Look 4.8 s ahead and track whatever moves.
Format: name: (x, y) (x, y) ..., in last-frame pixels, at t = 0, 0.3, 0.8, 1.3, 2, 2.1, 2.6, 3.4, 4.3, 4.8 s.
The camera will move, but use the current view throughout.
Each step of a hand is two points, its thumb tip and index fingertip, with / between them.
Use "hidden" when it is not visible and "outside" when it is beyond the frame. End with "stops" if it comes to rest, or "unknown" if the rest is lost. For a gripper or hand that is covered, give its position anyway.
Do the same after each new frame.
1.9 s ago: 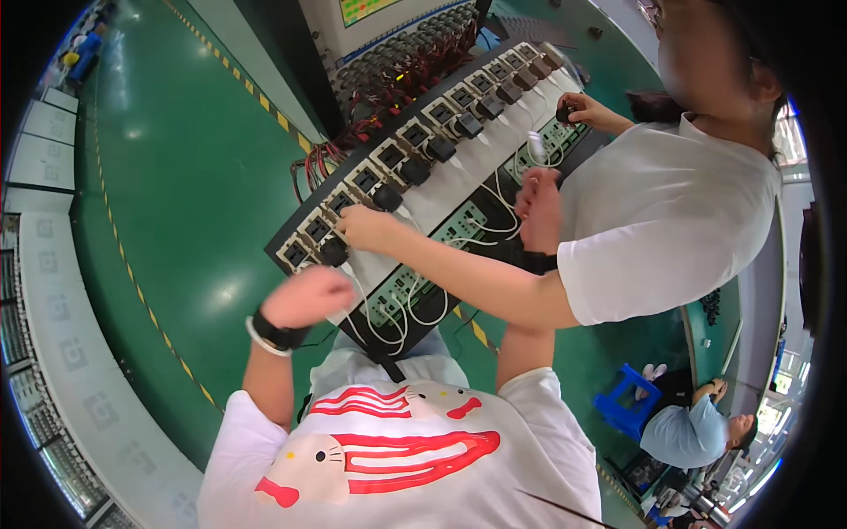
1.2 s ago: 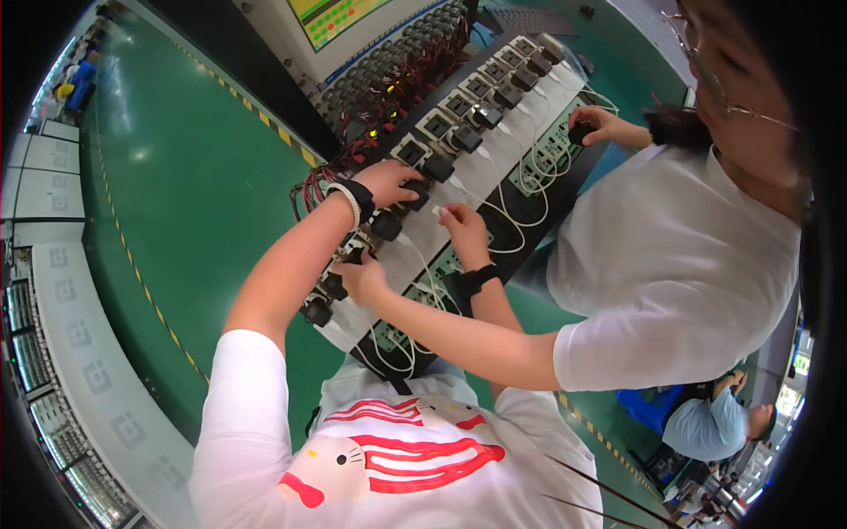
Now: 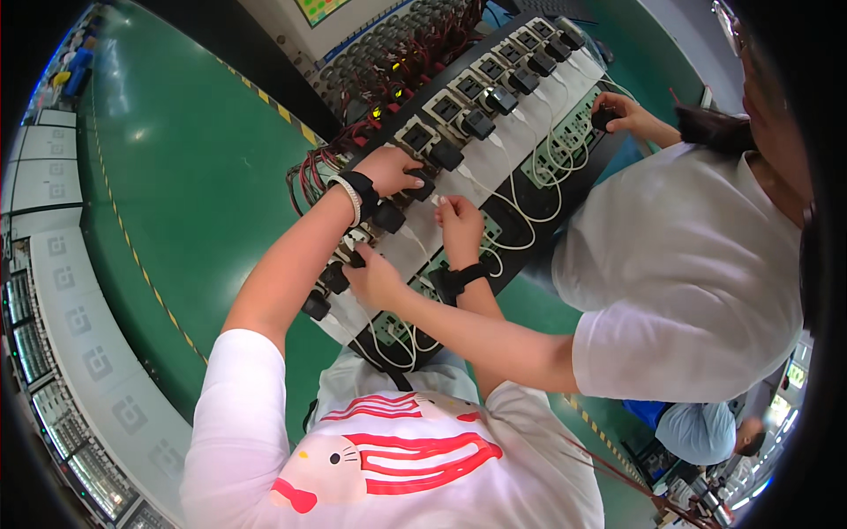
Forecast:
white charging cable: (450, 216) (446, 215) (434, 277) stops
white charging cable: hidden hidden hidden (425, 297) (418, 297) (404, 301) (397, 274) (392, 274) (417, 317) (417, 317)
left hand: (419, 186)/(417, 166) (420, 186)/(420, 166) (421, 177)/(416, 156) (329, 217)/(327, 203) (354, 231)/(348, 225) (363, 231)/(354, 221) (365, 235)/(356, 221) (369, 238)/(356, 231) (341, 387)/(335, 376) (461, 387)/(456, 377)
right hand: (372, 278)/(361, 273) (348, 275)/(346, 278) (451, 284)/(458, 270) (431, 286)/(436, 279) (416, 282)/(417, 275) (402, 275)/(402, 270) (387, 262)/(391, 250) (382, 257)/(386, 249) (468, 293)/(448, 287) (509, 304)/(505, 303)

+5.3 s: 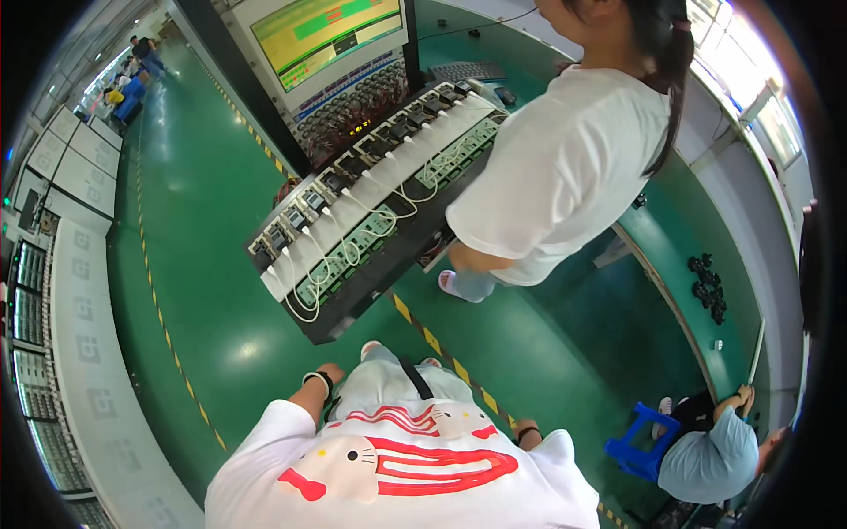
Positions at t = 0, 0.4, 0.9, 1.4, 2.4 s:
left hand: (343, 373)/(340, 376) (362, 352)/(361, 352) (327, 354)/(323, 346) (332, 335)/(314, 324) (333, 347)/(321, 356)
right hand: (513, 423)/(514, 426) (452, 341)/(452, 342) (468, 367)/(474, 370) (515, 449)/(510, 455) outside

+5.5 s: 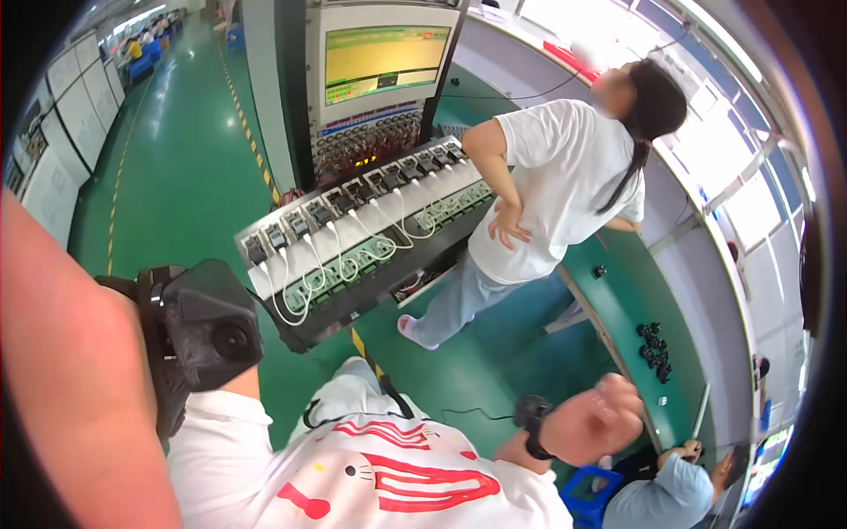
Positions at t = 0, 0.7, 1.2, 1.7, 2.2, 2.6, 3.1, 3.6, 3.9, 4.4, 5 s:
right hand: (620, 442)/(608, 436) (458, 357)/(456, 356) (417, 413)/(419, 421) (409, 349)/(410, 351) (519, 380)/(515, 383) (620, 358)/(618, 358) (633, 323)/(645, 323) (620, 328)/(626, 330) (628, 325)/(634, 322) (637, 333)/(638, 334) (622, 336)/(625, 334)

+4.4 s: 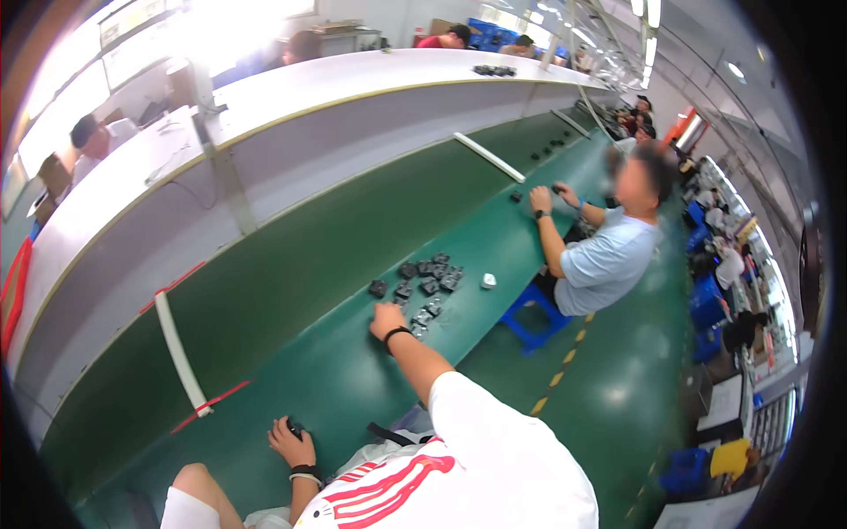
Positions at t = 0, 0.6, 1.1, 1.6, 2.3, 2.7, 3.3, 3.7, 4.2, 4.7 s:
black power adapter: (294, 428) (291, 429) (291, 425) (299, 409) (285, 409) (288, 411) hidden hidden hidden hidden
black power adapter: (385, 311) (382, 334) (369, 357) (368, 357) (369, 359) (370, 360) (371, 357) (370, 349) (359, 360) (335, 369)
left hand: (302, 435)/(284, 419) (298, 434)/(280, 419) (299, 425)/(282, 409) (304, 412)/(296, 402) (292, 410)/(286, 402) (296, 409)/(283, 397) (298, 406)/(289, 397) (303, 409)/(289, 399) (319, 425)/(304, 418) unknown
right hand: (378, 320)/(379, 313) (381, 357)/(377, 347) (368, 367)/(367, 354) (370, 366)/(366, 350) (373, 377)/(362, 357) (374, 380)/(362, 361) (377, 364)/(368, 351) (374, 359)/(363, 345) (366, 365)/(351, 353) (343, 373)/(327, 363)

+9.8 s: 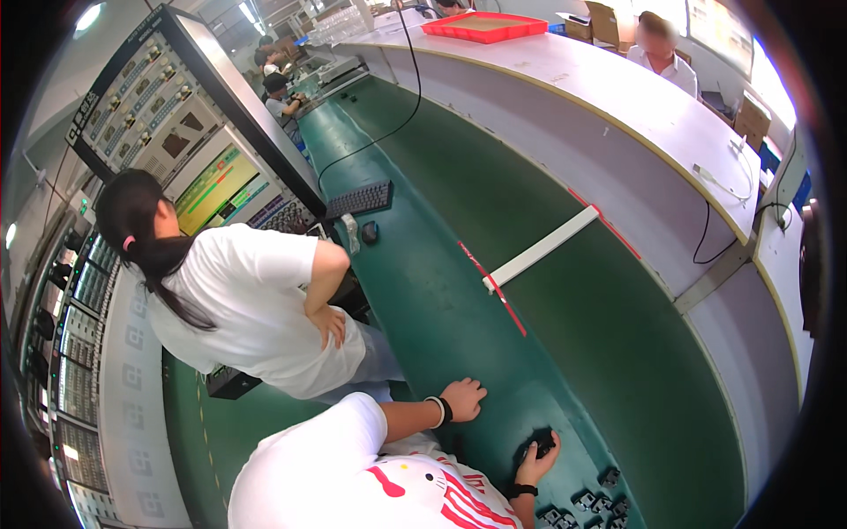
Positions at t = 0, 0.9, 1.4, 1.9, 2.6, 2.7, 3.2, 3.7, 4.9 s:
black power adapter: hidden hidden hidden hidden hidden hidden hidden (453, 422) (215, 440)
black power adapter: (543, 440) (544, 439) (544, 438) (545, 439) (545, 439) (545, 439) (546, 439) (550, 435) (206, 410)
right hand: (534, 446)/(552, 433) (536, 445)/(553, 432) (537, 445)/(554, 432) (536, 444)/(554, 431) (538, 443)/(555, 431) (538, 443)/(554, 431) (537, 443)/(554, 431) (544, 436)/(559, 423) (204, 402)/(205, 404)

